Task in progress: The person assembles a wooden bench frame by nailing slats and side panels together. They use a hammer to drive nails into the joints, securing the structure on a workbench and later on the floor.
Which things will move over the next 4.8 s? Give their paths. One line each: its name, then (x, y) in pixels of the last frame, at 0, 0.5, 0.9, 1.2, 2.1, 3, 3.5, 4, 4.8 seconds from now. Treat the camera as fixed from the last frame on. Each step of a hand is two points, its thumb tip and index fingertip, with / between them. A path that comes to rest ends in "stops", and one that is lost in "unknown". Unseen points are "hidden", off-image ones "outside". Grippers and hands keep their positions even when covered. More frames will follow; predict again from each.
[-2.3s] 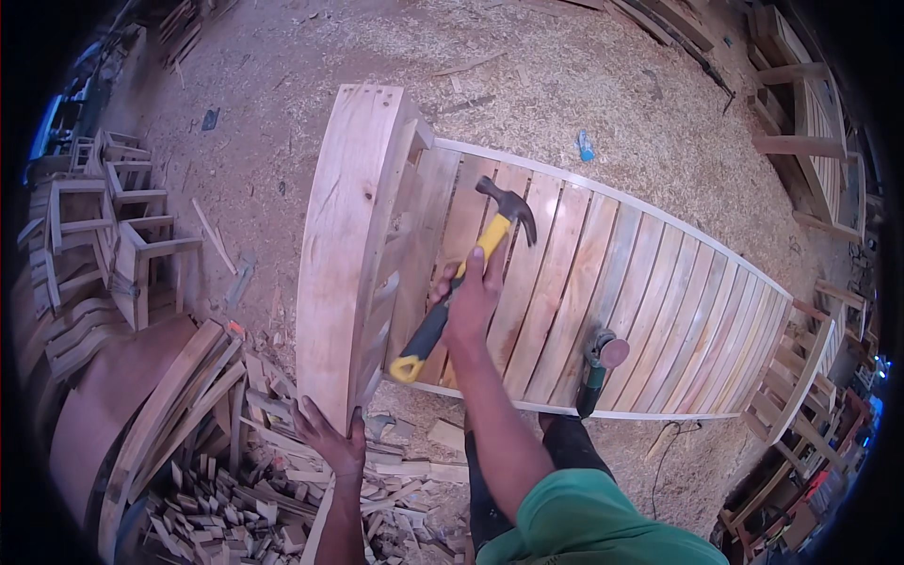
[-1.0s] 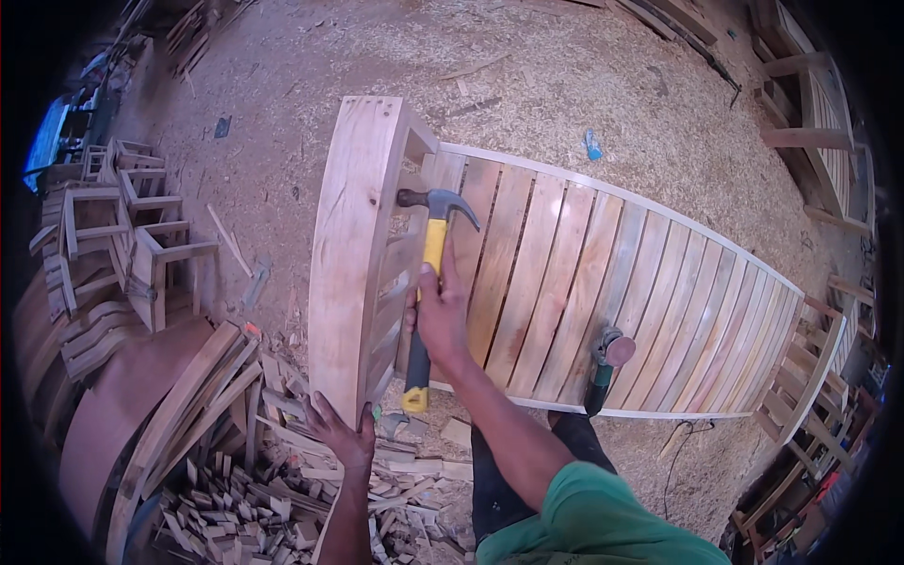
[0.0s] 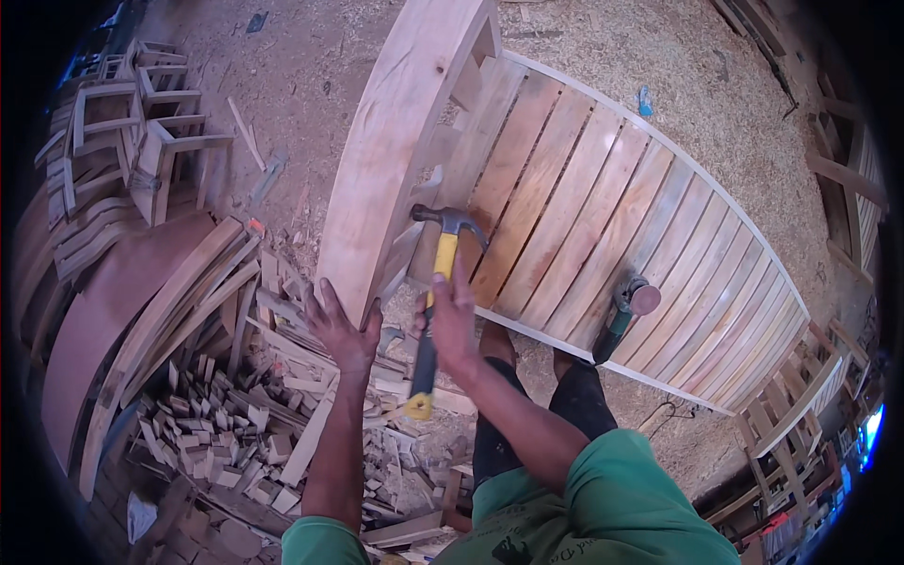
claw hammer with yellow and black handle: (438, 290) (430, 298) (440, 299) (484, 305) (560, 340) hidden hidden (648, 509) (634, 488)
left hand: (375, 305)/(324, 280) (377, 304)/(325, 279) (382, 305)/(331, 279) (389, 306)/(343, 280) (369, 299)/(344, 275) (552, 508)/(553, 505) (489, 543)/(488, 539) (441, 540)/(428, 541) (421, 536)/(414, 535)
right hand: (443, 277)/(457, 255) (432, 285)/(438, 273) (438, 283)/(440, 279) (468, 292)/(481, 268) (512, 288)/(523, 285) (609, 374)/(612, 366) (584, 469)/(585, 462) (645, 517)/(653, 505) (633, 495)/(637, 489)

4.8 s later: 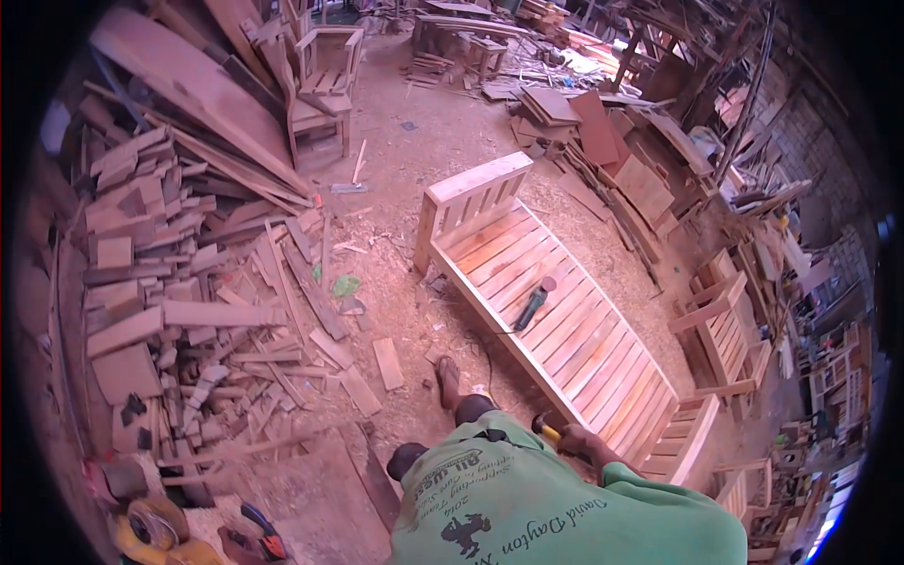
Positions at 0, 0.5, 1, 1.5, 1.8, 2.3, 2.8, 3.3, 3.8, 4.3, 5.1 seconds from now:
claw hammer with yellow and black handle: (555, 436) (516, 357) (506, 268) (467, 204) (458, 199) (440, 188) (428, 190) (417, 193) (407, 196) (424, 207) (425, 224)
round clump of steel nails: hidden hidden hidden (295, 140) (405, 99) (491, 141) (505, 173) (508, 173) (509, 165) stops
left hand: (236, 504)/(221, 505) (272, 368)/(258, 369) (280, 330)/(280, 341) (304, 137)/(300, 143) (409, 98)/(404, 99) (487, 142)/(494, 145) (503, 175)/(513, 180) (514, 174)/(516, 178) (519, 166)/(526, 173) (524, 168)/(527, 173) (523, 163)/(525, 165)
right hand: (556, 446)/(556, 447) (517, 364)/(517, 368) (499, 263)/(499, 268) (462, 196)/(469, 205) (452, 195)/(457, 203) (435, 180)/(436, 189) (400, 127)/(398, 133) (398, 138)/(395, 146) (407, 190)/(409, 202) (426, 207)/(426, 215) (426, 223)/(428, 230)

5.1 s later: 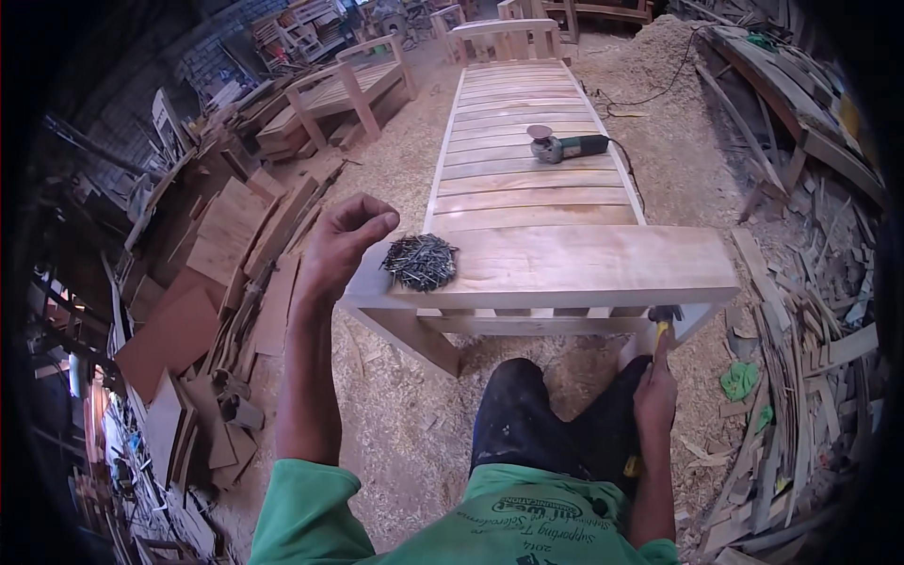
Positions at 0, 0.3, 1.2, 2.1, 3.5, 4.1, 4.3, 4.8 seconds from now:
claw hammer with yellow and black handle: (657, 360) (658, 356) (673, 358) (670, 362) (651, 418) (648, 425) (649, 423) (814, 300)
left hand: (395, 221)/(394, 221) (377, 222)/(382, 212) (641, 323)/(641, 317) (650, 316)/(647, 310) (437, 331)/(418, 302) (445, 316)/(438, 313) (444, 316)/(436, 313) (546, 332)/(539, 311)
right hand: (649, 368)/(669, 332) (649, 370)/(668, 334) (664, 378)/(687, 339) (664, 376)/(677, 340) (650, 434)/(657, 420) (644, 434)/(653, 419) (646, 434)/(654, 421) (812, 309)/(803, 309)

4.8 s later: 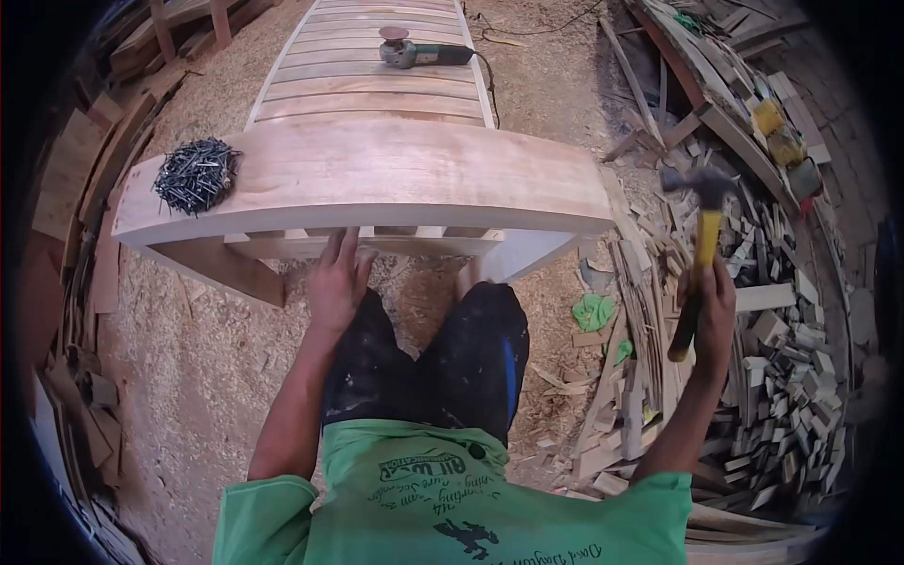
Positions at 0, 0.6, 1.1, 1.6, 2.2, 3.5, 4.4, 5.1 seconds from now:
claw hammer with yellow and black handle: (702, 254) (620, 228) (580, 270) hidden hidden (593, 310) (550, 308) (552, 298)
left hand: (366, 255)/(356, 230) (475, 251)/(431, 225) (483, 246)/(427, 233) (486, 248)/(431, 233) (492, 248)/(435, 227) (475, 248)/(446, 249) (448, 240)/(431, 231) (449, 238)/(433, 230)
right hand: (699, 263)/(686, 260) (611, 222)/(611, 231) (551, 220)/(548, 202) (531, 191)/(519, 173) (540, 194)/(526, 180) (583, 317)/(590, 306) (531, 302)/(535, 297) (530, 302)/(540, 294)

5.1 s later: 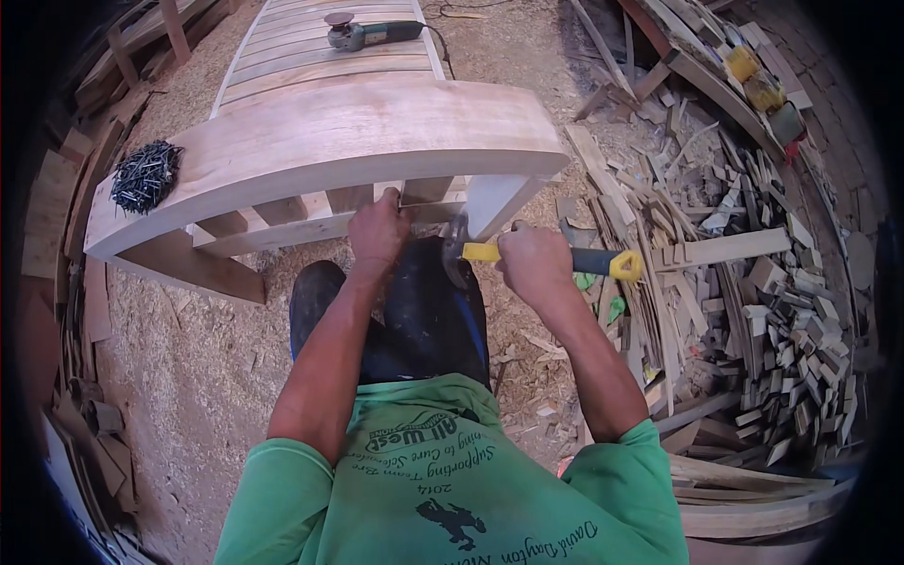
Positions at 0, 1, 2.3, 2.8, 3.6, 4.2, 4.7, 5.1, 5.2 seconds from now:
claw hammer with yellow and black handle: (525, 256) (489, 245) (475, 237) (486, 237) (481, 234) (483, 241) (483, 241) (453, 264) (444, 258)
small steel nail: hidden hidden hidden hidden hidden hidden (365, 227) (381, 206) (380, 208)
left hand: (413, 209)/(396, 204) (416, 212)/(396, 201) (119, 174)/(129, 174) (108, 170)/(114, 169) (87, 171)/(89, 159) (89, 224)/(75, 202) (372, 226)/(368, 221) (387, 208)/(384, 201) (386, 208)/(383, 201)
right hand: (503, 262)/(513, 254) (476, 261)/(495, 214) (476, 260)/(489, 216) (472, 254)/(487, 210) (469, 254)/(486, 209) (475, 255)/(487, 213) (475, 258)/(487, 215) (453, 282)/(463, 235) (443, 276)/(450, 228)

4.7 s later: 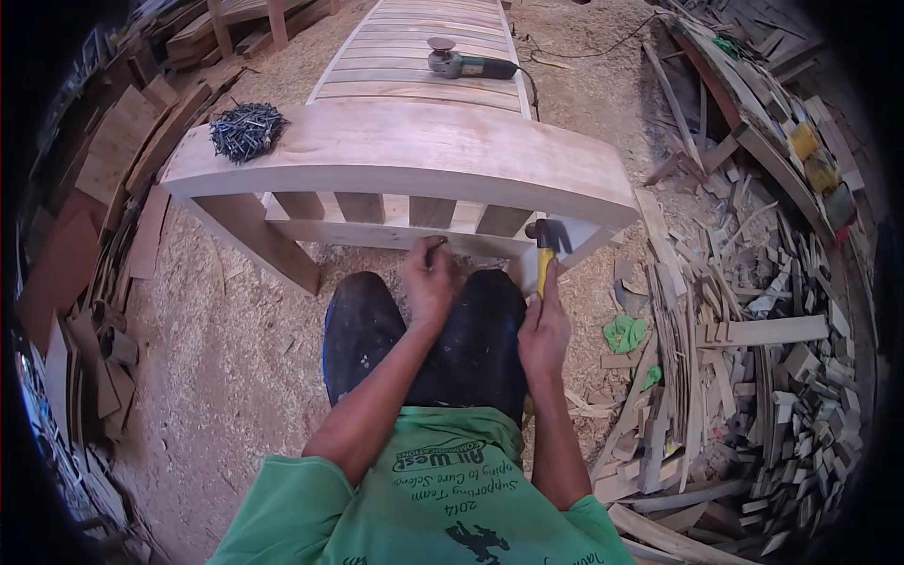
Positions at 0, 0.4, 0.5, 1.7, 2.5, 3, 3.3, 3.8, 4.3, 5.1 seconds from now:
claw hammer with yellow and black handle: (544, 282) (513, 297) (507, 290) (498, 266) (498, 262) (482, 259) (486, 262) (488, 270) (497, 271) (488, 266)
small steel nail: (436, 246) (455, 230) (453, 231) hidden hidden hidden hidden hidden hidden hidden
left hand: (443, 246)/(440, 241) (460, 233)/(459, 226) (459, 233)/(457, 225) (409, 237)/(396, 217) (413, 235)/(401, 217) (230, 108)/(223, 106) (231, 107)/(228, 106) (237, 99)/(245, 95) (206, 109)/(207, 93) (312, 248)/(313, 238)
right hand: (533, 298)/(553, 259) (510, 315)/(529, 272) (502, 306)/(519, 263) (495, 288)/(508, 245) (488, 279)/(498, 240) (485, 282)/(495, 243) (485, 279)/(497, 237) (486, 284)/(499, 246) (484, 283)/(496, 241) (484, 279)/(499, 237)

